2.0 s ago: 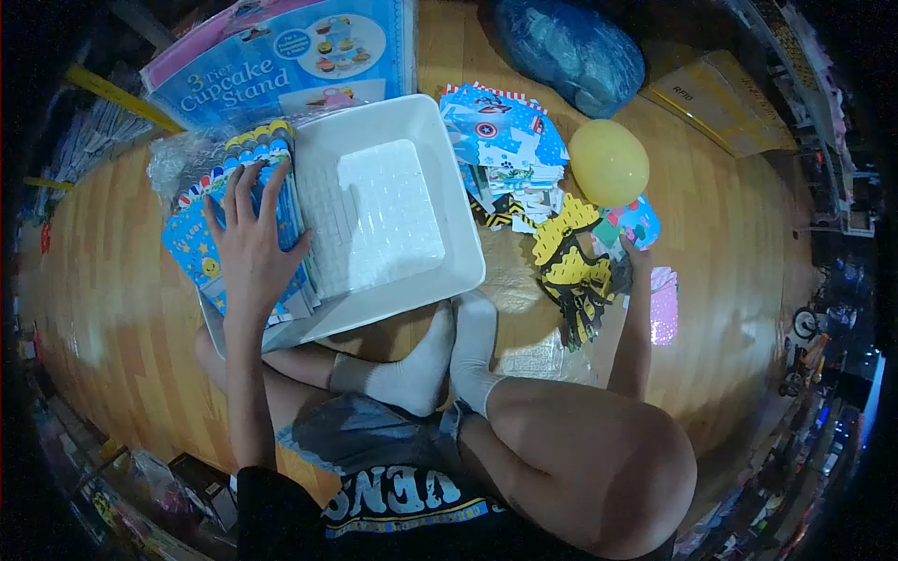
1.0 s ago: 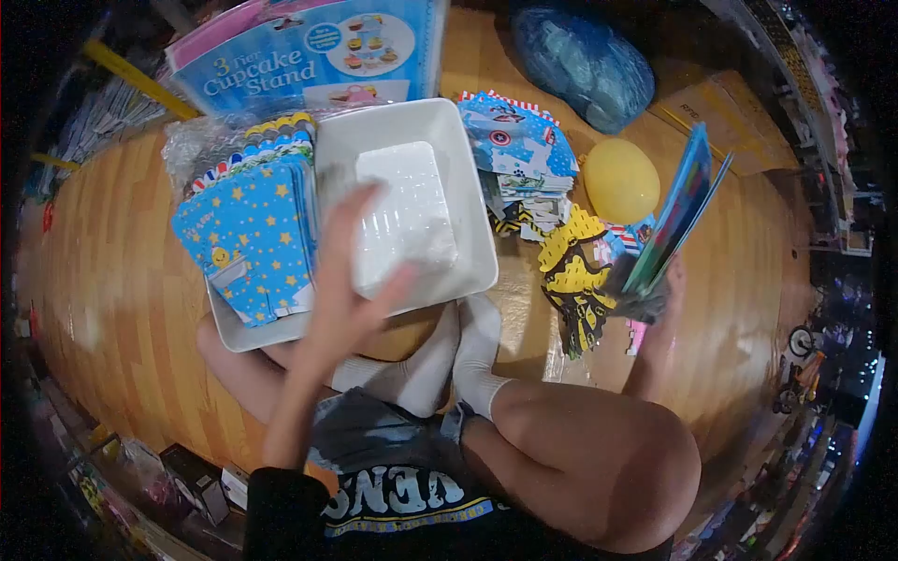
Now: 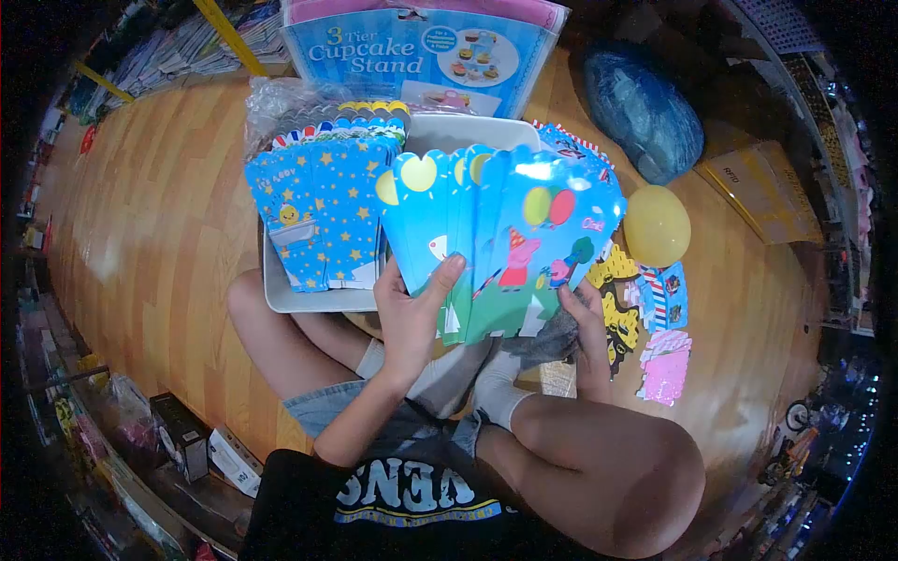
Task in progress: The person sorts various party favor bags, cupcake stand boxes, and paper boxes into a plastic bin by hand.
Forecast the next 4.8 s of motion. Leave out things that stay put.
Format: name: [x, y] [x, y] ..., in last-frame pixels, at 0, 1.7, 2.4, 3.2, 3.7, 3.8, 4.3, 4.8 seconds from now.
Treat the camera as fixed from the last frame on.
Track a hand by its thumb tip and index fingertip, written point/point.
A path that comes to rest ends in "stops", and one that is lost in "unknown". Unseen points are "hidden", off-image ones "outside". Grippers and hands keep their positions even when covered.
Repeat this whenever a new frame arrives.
Peppa Pig popcorn boxes: [502, 238] [438, 238] [555, 219] [468, 249] [491, 267] [493, 228] [489, 242] [484, 258]
grey cleaning cloth: [547, 337] [506, 354] [559, 330] [535, 354] [521, 358] [532, 350] [541, 288] [590, 310]
left hand: [456, 258]/[443, 245] [451, 320]/[463, 288] [412, 269]/[441, 287] [442, 286]/[479, 302] [483, 288]/[473, 252] [379, 235]/[411, 212] [466, 269]/[392, 179] [430, 269]/[399, 229]
right hand: [562, 287]/[554, 269] [507, 285]/[500, 257] [593, 275]/[596, 251] [542, 290]/[532, 265] [532, 303]/[528, 263] [545, 284]/[553, 246] [525, 265]/[565, 215] [608, 307]/[620, 289]

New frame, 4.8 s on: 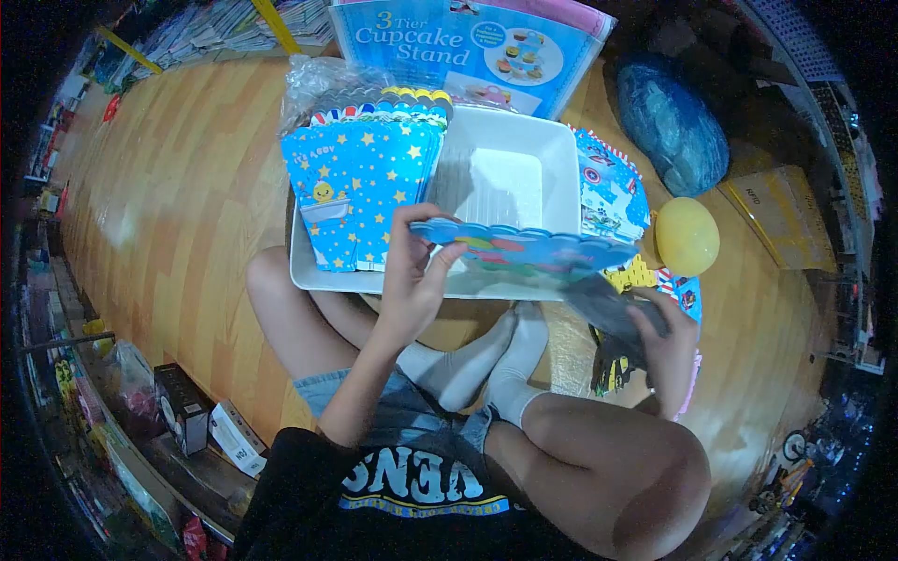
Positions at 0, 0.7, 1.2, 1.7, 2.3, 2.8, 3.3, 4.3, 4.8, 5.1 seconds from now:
Peppa Pig popcorn boxes: [519, 250] [511, 214] [476, 253] [517, 273] [345, 183] [365, 187] [358, 195] stops
grey cleaning cloth: [615, 311] [601, 225] [554, 214] [479, 166] [569, 287] [680, 371] [652, 360] [648, 336] [663, 341] [704, 363]
blue Paw Patrol popcorn boxes: [685, 295] [685, 295] [685, 295] [685, 295] [685, 295] [685, 295] [686, 301] [676, 293] [690, 299] [749, 278]
left hand: [466, 256]/[440, 213] [494, 247]/[494, 226] [501, 293]/[500, 272] [481, 280]/[452, 224] [298, 162]/[285, 140] [350, 182]/[302, 140] [404, 151]/[397, 112] unknown
right hand: [632, 310]/[645, 293] [619, 284]/[646, 256] [528, 266]/[537, 214] [682, 264]/[679, 243] [616, 276]/[623, 264] [705, 354]/[711, 350] [667, 323]/[676, 346] [658, 306]/[668, 306] [679, 325]/[677, 322] [727, 335]/[730, 321]

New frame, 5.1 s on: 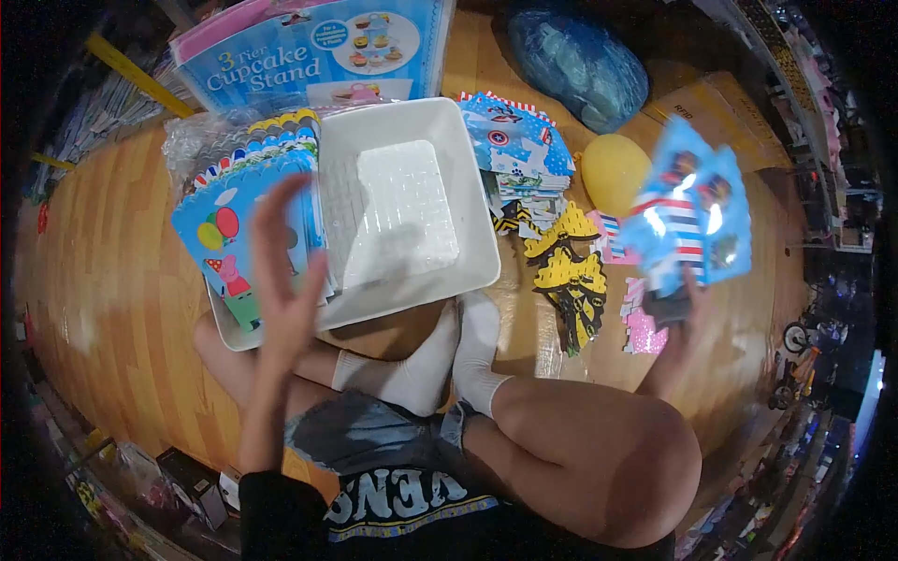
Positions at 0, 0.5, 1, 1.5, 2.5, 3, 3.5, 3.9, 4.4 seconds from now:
grey cleaning cloth: [668, 304] [475, 282] [426, 225] [367, 170] [436, 310] [645, 236] [604, 255] [610, 262] [637, 287]
blue Paw Patrol popcorn boxes: [688, 222] [383, 258] [394, 320] [418, 280] [235, 246] [225, 252] [248, 235] stops
pink Paw Patrol popcorn boxes: [612, 238] [612, 238] [612, 238] [612, 238] [612, 238] [612, 238] [621, 224] [626, 225] [652, 246]
left hand: [333, 252]/[292, 183] [378, 271]/[342, 238] [404, 332]/[374, 283] [376, 286]/[330, 260] [197, 277]/[169, 265] [306, 205]/[271, 144] [309, 191]/[278, 144] stops
right hand: [686, 269]/[687, 253] [481, 323]/[509, 271] [457, 240]/[441, 202] [530, 230]/[495, 212] [452, 297]/[428, 287] [663, 229]/[666, 228] [609, 229]/[636, 250] [623, 234]/[635, 245] [653, 264]/[645, 259]

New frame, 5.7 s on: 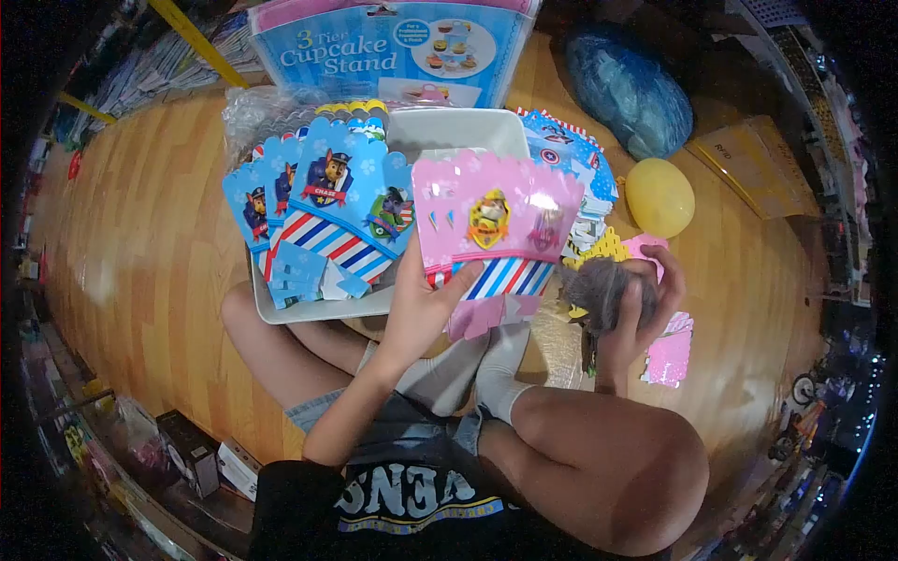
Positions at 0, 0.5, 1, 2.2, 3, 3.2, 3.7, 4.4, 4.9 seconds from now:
grey cleaning cloth: [606, 292] [503, 259] [633, 205] [427, 314] hidden hidden hidden hidden hidden
blue Paw Patrol popcorn boxes: [323, 210] [323, 210] [323, 210] [323, 210] [382, 173] [285, 202] [324, 267] [315, 234] [314, 242]
pink Paw Patrol popcorn boxes: [491, 238] [492, 271] [491, 224] [355, 221] [316, 210] [308, 232] [348, 270] [343, 237] [343, 241]
stack of assorted boxes with blue star print: [348, 116] [348, 116] [348, 116] [348, 116] [320, 123] [290, 147] [344, 194] [343, 152] [343, 146]
left hand: [481, 265]/[455, 215] [479, 319]/[453, 262] [436, 248]/[379, 203] [286, 236]/[259, 212] [272, 205]/[249, 185] [264, 241]/[237, 203] [300, 276]/[230, 163] [170, 226]/[228, 134] [193, 188]/[253, 145]
right hand: [626, 280]/[637, 251] [482, 269]/[502, 206] [623, 270]/[569, 215] [388, 285]/[387, 263] [336, 206]/[354, 168] [340, 251]/[356, 158] [398, 265]/[411, 156] [388, 258]/[431, 133] [386, 261]/[441, 130]

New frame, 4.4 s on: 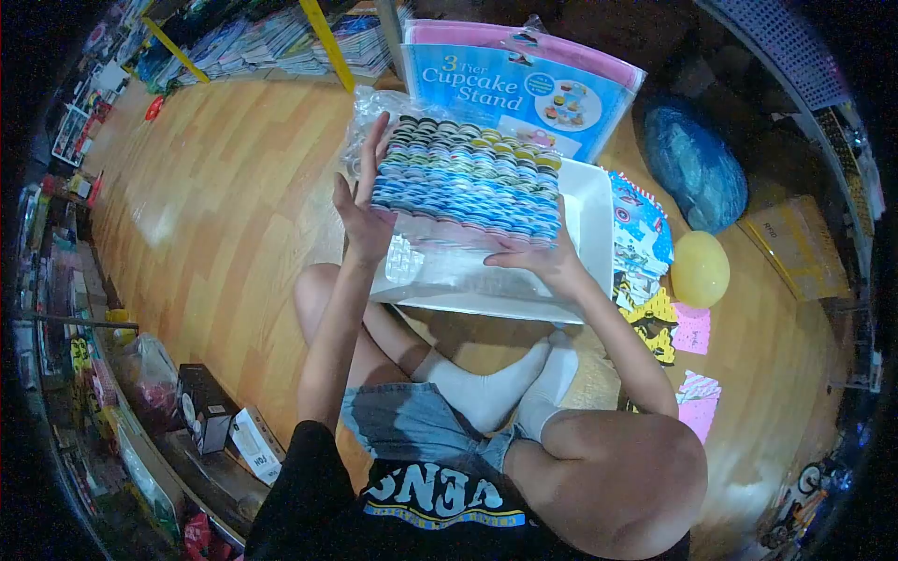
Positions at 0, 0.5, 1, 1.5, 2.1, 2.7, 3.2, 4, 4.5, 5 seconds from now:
grey cleaning cloth: hidden hidden hidden hidden hidden hidden [524, 253] [678, 427] [682, 408] [693, 355]
blue Paw Patrol popcorn boxes: [466, 220] [459, 227] [453, 250] [464, 222] [450, 143] [441, 138] [500, 148] stops
pink Paw Patrol popcorn boxes: [460, 237] [456, 242] [448, 263] [460, 238] [433, 193] [419, 204] [421, 213] stops
stack of assorted boxes with blue star print: [469, 168] [467, 164] [456, 189] [465, 175] [439, 126] [431, 116] stops
pink star-print popcorn boxes: [697, 403] [697, 403] [697, 403] [697, 403] [697, 403] [697, 403] [697, 403] [693, 404] [696, 382] [706, 333]
left hand: [325, 172]/[384, 119] [338, 153]/[398, 137] [339, 165]/[400, 152] [409, 245]/[419, 209] [417, 191]/[404, 159] [413, 200]/[389, 163] [470, 168]/[458, 124] [488, 178]/[492, 135] stops
right hand: [491, 266]/[544, 171] [491, 267]/[552, 171] [483, 274]/[527, 182] [489, 250]/[513, 183] [466, 216]/[474, 178] [448, 222]/[459, 175] [523, 261]/[537, 227] [687, 415]/[681, 425] [689, 396]/[686, 397] [703, 338]/[700, 335]

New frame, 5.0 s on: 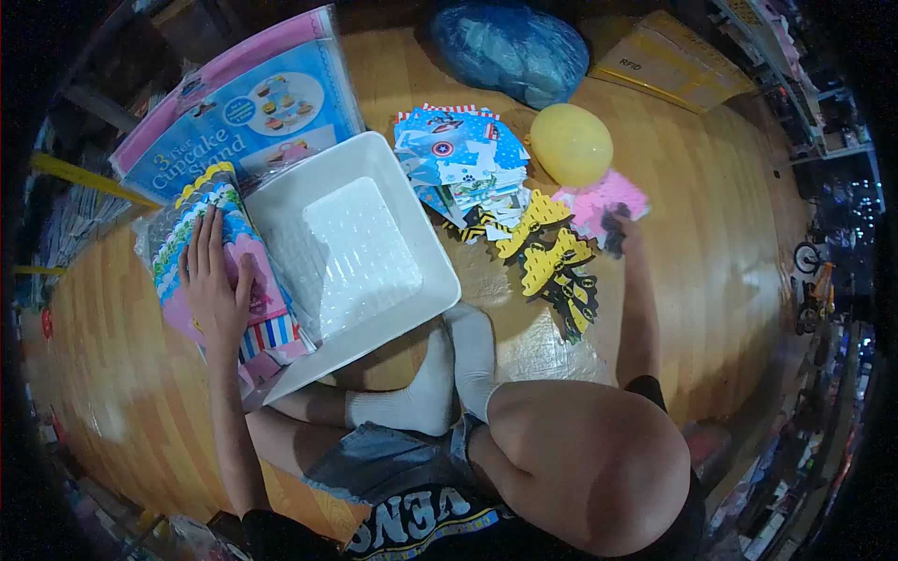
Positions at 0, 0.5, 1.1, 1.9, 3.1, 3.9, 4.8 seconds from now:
grey cleaning cloth: [613, 230] [594, 198] [400, 243] [314, 235] [425, 251] [248, 322] [280, 144]
pink star-print popcorn boxes: [615, 201] [587, 166] [324, 256] [349, 334] [343, 341] [220, 355] [217, 346]
pink star-print popcorn boxes: [579, 208] [563, 176] hidden hidden hidden hidden hidden
green jungle animal popcorn box: hidden hidden hidden [286, 291] [305, 279] [178, 339] [210, 67]
left hand: [243, 250]/[218, 211] [241, 251]/[215, 211] [307, 289]/[228, 238] [338, 357]/[304, 315] [275, 367]/[229, 327] [190, 378]/[157, 360] [185, 302]/[148, 275]
right hand: [613, 208]/[609, 207] [597, 186]/[598, 179] [382, 262]/[380, 203] [328, 276]/[282, 199] [425, 295]/[380, 276] [212, 312]/[216, 300] [274, 79]/[282, 78]

